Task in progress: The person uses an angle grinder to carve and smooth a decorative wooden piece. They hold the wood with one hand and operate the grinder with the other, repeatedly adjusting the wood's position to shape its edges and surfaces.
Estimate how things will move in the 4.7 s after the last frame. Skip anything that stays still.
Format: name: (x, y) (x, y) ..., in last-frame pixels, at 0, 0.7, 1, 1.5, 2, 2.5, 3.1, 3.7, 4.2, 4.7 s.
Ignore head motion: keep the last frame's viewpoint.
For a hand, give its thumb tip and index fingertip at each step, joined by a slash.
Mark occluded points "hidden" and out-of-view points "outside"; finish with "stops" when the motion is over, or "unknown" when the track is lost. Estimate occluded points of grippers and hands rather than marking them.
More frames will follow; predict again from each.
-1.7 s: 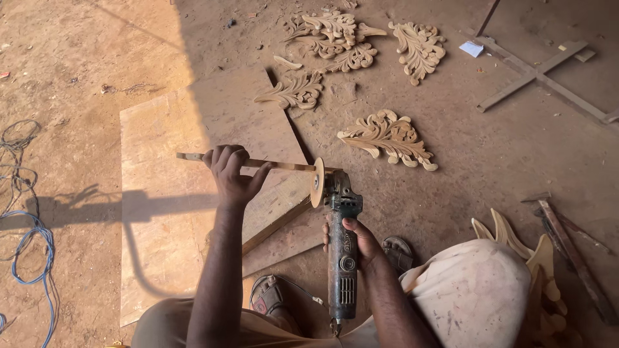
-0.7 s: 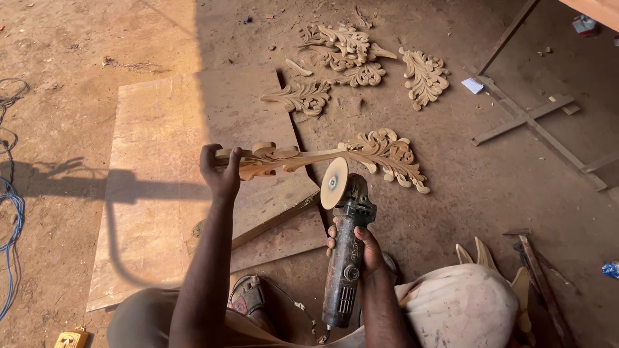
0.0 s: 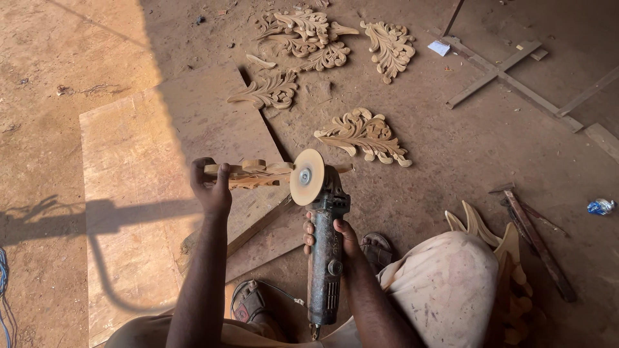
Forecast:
angle grinder with sanding disc: (326, 242) (330, 239) (329, 237) (333, 233) (324, 234) (321, 238) (327, 244) (310, 255) (311, 257) (317, 260)
carved wooden leaf ornament: (263, 173) (260, 174) (257, 177) (223, 174) (214, 176) (236, 178) (236, 205) (237, 213) stops
left hand: (224, 165)/(213, 163) (233, 164)/(220, 162) (235, 163)/(220, 161) (250, 160)/(225, 159) (256, 164)/(235, 162) (277, 176)/(257, 170) (251, 191)/(235, 191) (264, 204)/(248, 203) stops
right hand: (337, 222)/(310, 215) (344, 222)/(314, 214) (345, 221)/(315, 213) (346, 218)/(321, 208) (315, 221)/(317, 218) (311, 224)/(315, 219) (315, 234)/(321, 228) (298, 247)/(303, 239) (297, 249)/(303, 243) (302, 252)/(307, 246)

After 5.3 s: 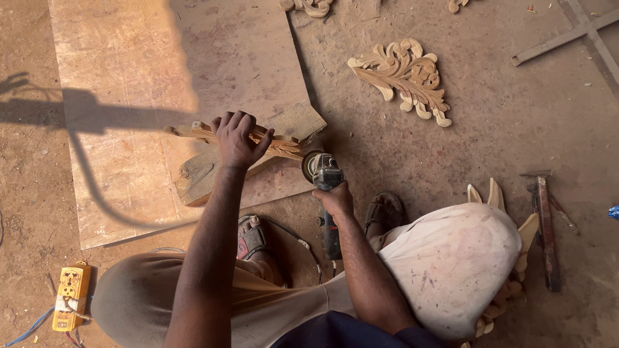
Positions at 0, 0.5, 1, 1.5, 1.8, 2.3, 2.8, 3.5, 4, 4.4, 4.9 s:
angle grinder with sanding disc: (331, 203) (335, 198) (318, 192) (322, 197) (328, 199) (337, 202) (342, 191) (326, 186) (311, 180) (321, 181) (319, 177)
left hand: (271, 130)/(252, 130) (266, 128)/(246, 125) (269, 132)/(251, 130) (270, 131)/(252, 130) (271, 132)/(253, 129) (265, 130)/(248, 129) (231, 127)/(214, 130) (232, 130)/(215, 134) (235, 133)/(218, 136) stops
right hand: (314, 194)/(330, 184) (321, 187)/(327, 180) (306, 180)/(311, 174) (308, 186)/(314, 179) (313, 190)/(322, 182) (322, 193)/(339, 184) (331, 178)/(343, 172) (312, 176)/(320, 169) (294, 172)/(303, 160) (306, 174)/(329, 162) (303, 169)/(311, 159)

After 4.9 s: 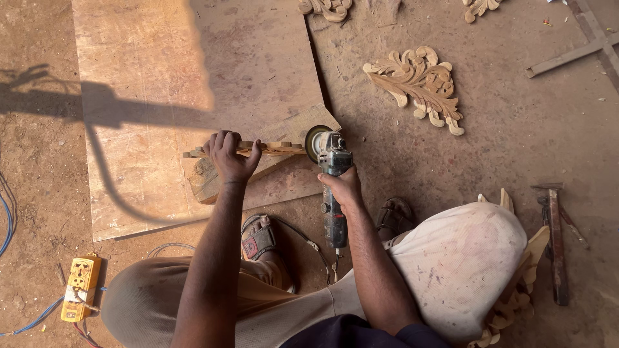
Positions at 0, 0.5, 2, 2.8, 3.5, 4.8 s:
angle grinder with sanding disc: (335, 187) (332, 189) (336, 189) (360, 183) (374, 185) (339, 179)
carved wooden leaf ornament: (248, 149) (246, 150) (269, 151) (278, 151) (268, 141) (273, 155)
left hand: (257, 139)/(241, 142) (260, 141)/(243, 145) (263, 143)/(248, 146) (264, 143)/(248, 147) (245, 122)/(233, 130) (273, 153)/(258, 154)
right hand: (319, 177)/(327, 168) (316, 179)/(330, 168) (320, 180)/(329, 166) (351, 180)/(374, 165) (366, 170)/(377, 162) (325, 169)/(333, 158)

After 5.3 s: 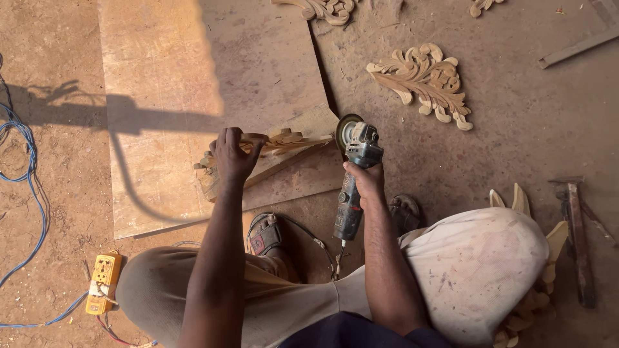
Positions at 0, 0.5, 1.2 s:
angle grinder with sanding disc: (356, 179) (369, 168) (361, 169)
carved wooden leaf ornament: (261, 148) (212, 154) (212, 154)
left hand: (264, 143)/(242, 135) (322, 178)/(311, 145) (335, 219)/(358, 208)
right hand: (345, 164)/(352, 155) (375, 147)/(372, 147) (381, 138)/(366, 144)

